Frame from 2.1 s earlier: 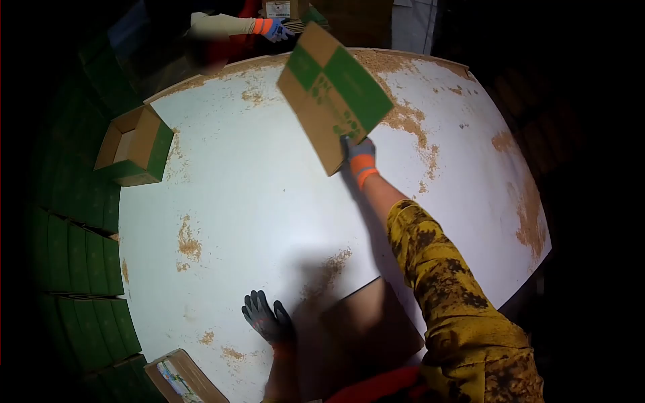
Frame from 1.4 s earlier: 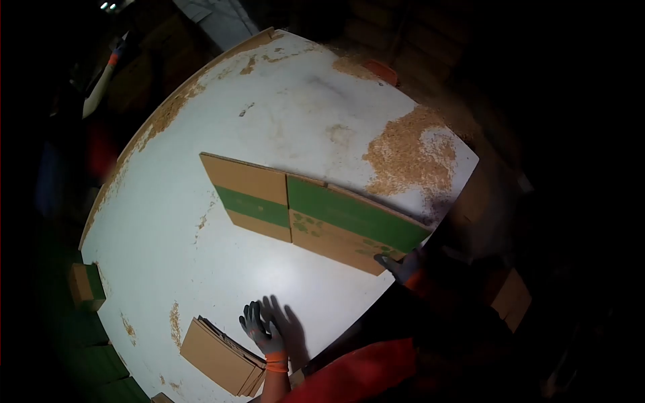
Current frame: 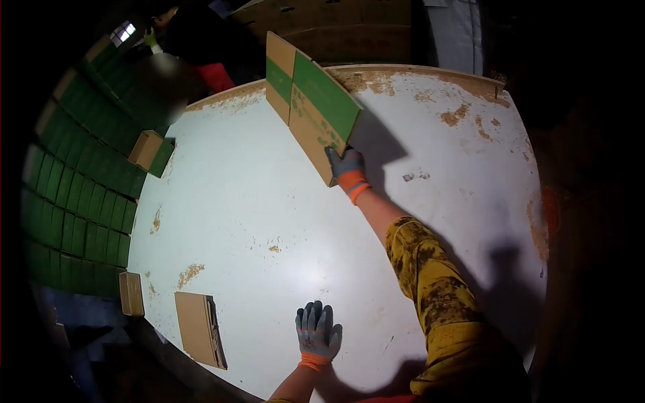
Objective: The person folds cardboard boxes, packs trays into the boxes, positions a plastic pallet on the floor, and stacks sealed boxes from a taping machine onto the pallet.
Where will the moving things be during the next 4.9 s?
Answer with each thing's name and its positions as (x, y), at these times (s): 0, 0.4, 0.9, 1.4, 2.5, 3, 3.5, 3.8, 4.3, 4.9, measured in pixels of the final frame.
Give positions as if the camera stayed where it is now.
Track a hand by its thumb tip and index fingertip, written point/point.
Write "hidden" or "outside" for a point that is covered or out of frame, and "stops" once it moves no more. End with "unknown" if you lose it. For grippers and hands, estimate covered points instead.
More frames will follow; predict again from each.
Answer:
flattened green and brown carton: (307, 106) (343, 78) (568, 142) (243, 292) (167, 353) outside outside outside outside outside
stack of brown cardboard sheets: (200, 328) (200, 328) (200, 328) (200, 328) (220, 369) outside hidden hidden hidden hidden
left hand: (335, 330)/(327, 310) (332, 327)/(329, 306) (336, 331)/(330, 312) (277, 369)/(267, 354) (215, 386)/(222, 382) outside unknown
right hand: (327, 149)/(333, 151) (352, 104)/(358, 108) (567, 155)/(567, 160) (354, 343)/(336, 333) (217, 376)/(215, 366) outside outside outside outside outside

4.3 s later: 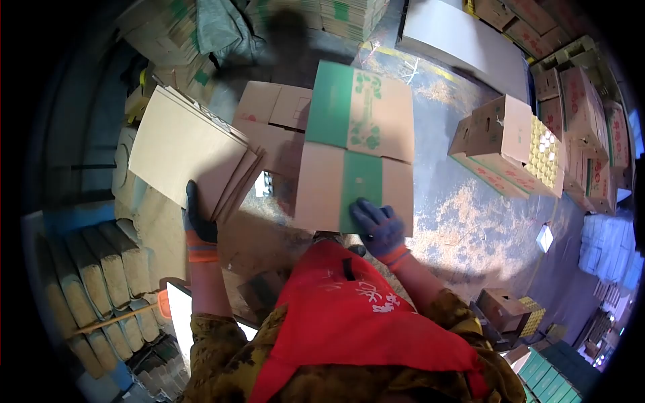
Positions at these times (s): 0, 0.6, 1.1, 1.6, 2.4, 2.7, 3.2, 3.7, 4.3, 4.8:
flattened green and brown carton: (357, 149) (455, 110) (353, 161) (371, 167) stops
stack of brown cardboard sheets: (192, 153) (186, 127) (209, 105) (358, 147) hidden hidden hidden (376, 156) stops
left hand: (191, 190)/(200, 177) (183, 161)/(199, 146) (204, 149)/(210, 134) (330, 163)/(313, 147) (508, 234)/(501, 222) (537, 229)/(531, 222) (600, 280)/(598, 279) (572, 247)/(568, 242) (499, 303)/(489, 304) (407, 225)/(382, 245)
right hand: (365, 231)/(356, 208) (480, 207)/(483, 198) (338, 236)/(342, 222) (385, 239)/(374, 238) (514, 321)/(512, 318) (519, 311)/(519, 309) (558, 309)/(555, 307) (576, 261)/(575, 260) (545, 206)/(539, 198) (381, 115)/(365, 93)

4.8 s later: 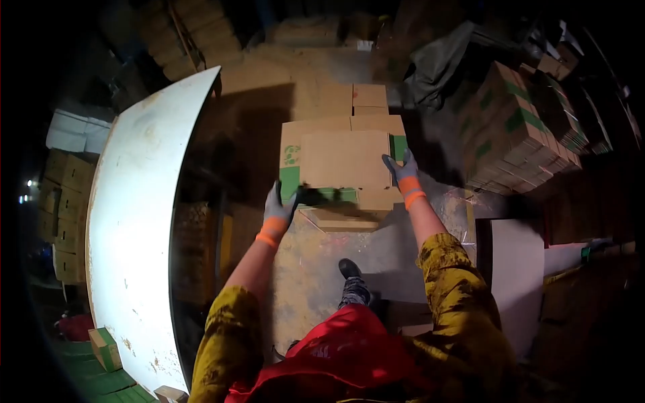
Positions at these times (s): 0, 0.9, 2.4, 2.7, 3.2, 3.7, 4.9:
stack of brown cardboard sheets: (346, 161) (295, 221) hidden hidden hidden hidden hidden
left hand: (296, 195)/(277, 183) (268, 236)/(268, 235) outside outside outside outside unknown
right hand: (385, 161)/(402, 152) (328, 211)/(329, 193) outside outside outside outside outside

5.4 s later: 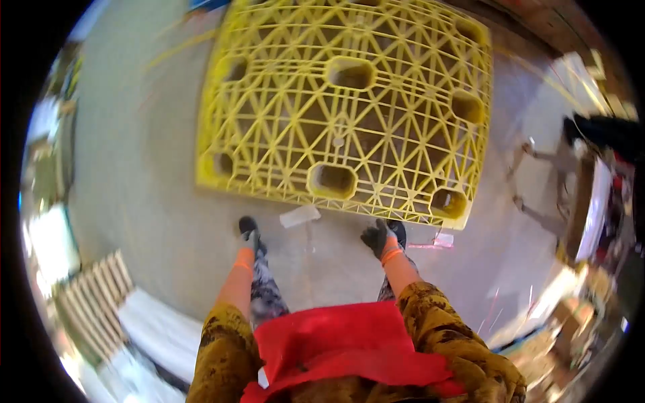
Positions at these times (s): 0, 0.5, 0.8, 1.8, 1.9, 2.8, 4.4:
yellow plastic pallet: (348, 101) (326, 124) (324, 127) (351, 104) (355, 103) (347, 100) (366, 88)
left hand: (255, 231)/(255, 233) (224, 179)/(231, 178) (220, 179)/(226, 177) (205, 170)/(213, 169) (212, 176)/(214, 174) (213, 163)/(224, 164) (198, 232)/(197, 241)
right hand: (381, 224)/(374, 220) (340, 200)/(336, 195) (338, 202)/(332, 196) (329, 198)/(334, 200) (330, 195)/(333, 195) (335, 195)/(330, 195) (342, 284)/(341, 287)

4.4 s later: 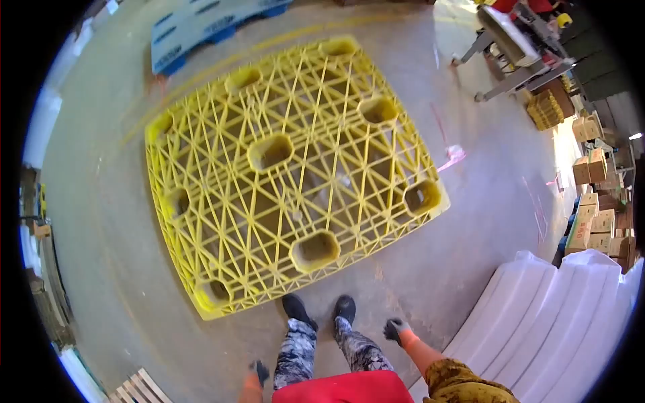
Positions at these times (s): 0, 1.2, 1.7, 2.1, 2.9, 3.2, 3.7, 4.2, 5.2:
left hand: (253, 361)/(258, 368) (488, 300)/(478, 303) (495, 286)/(485, 286) (520, 287)/(509, 290) (468, 258)/(468, 263) (474, 235)/(471, 240) (544, 146)/(539, 151) (516, 178)/(507, 182) (531, 175)/(519, 183)
right hand: (387, 321)/(388, 323) (561, 244)/(555, 245) (563, 233)/(555, 235) (565, 246)/(558, 247) (577, 234)/(571, 236) (571, 212)/(565, 211) (575, 167)/(571, 167) (576, 148)/(571, 151) (568, 126)/(562, 124)

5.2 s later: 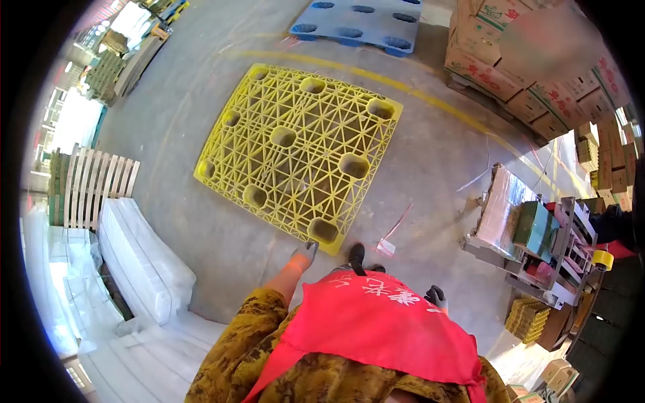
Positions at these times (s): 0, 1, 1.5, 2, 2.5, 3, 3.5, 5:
pair of sealed green boxes: (534, 230) (534, 230) (511, 229) (513, 224) (504, 211) (455, 171) (241, 167) (207, 153)
left hand: (316, 244)/(313, 245) (417, 204)/(415, 201) (492, 203)/(480, 196) (486, 199)/(479, 195) (471, 176)/(464, 170) (389, 165)/(387, 162) (213, 201)/(214, 201) (196, 191)/(197, 192)
right hand: (432, 290)/(433, 286) (475, 296)/(470, 294) (538, 259)/(531, 254) (538, 242)/(529, 249) (530, 235)/(519, 231) (490, 185)/(484, 181) (256, 152)/(259, 155) (217, 148)/(221, 150)

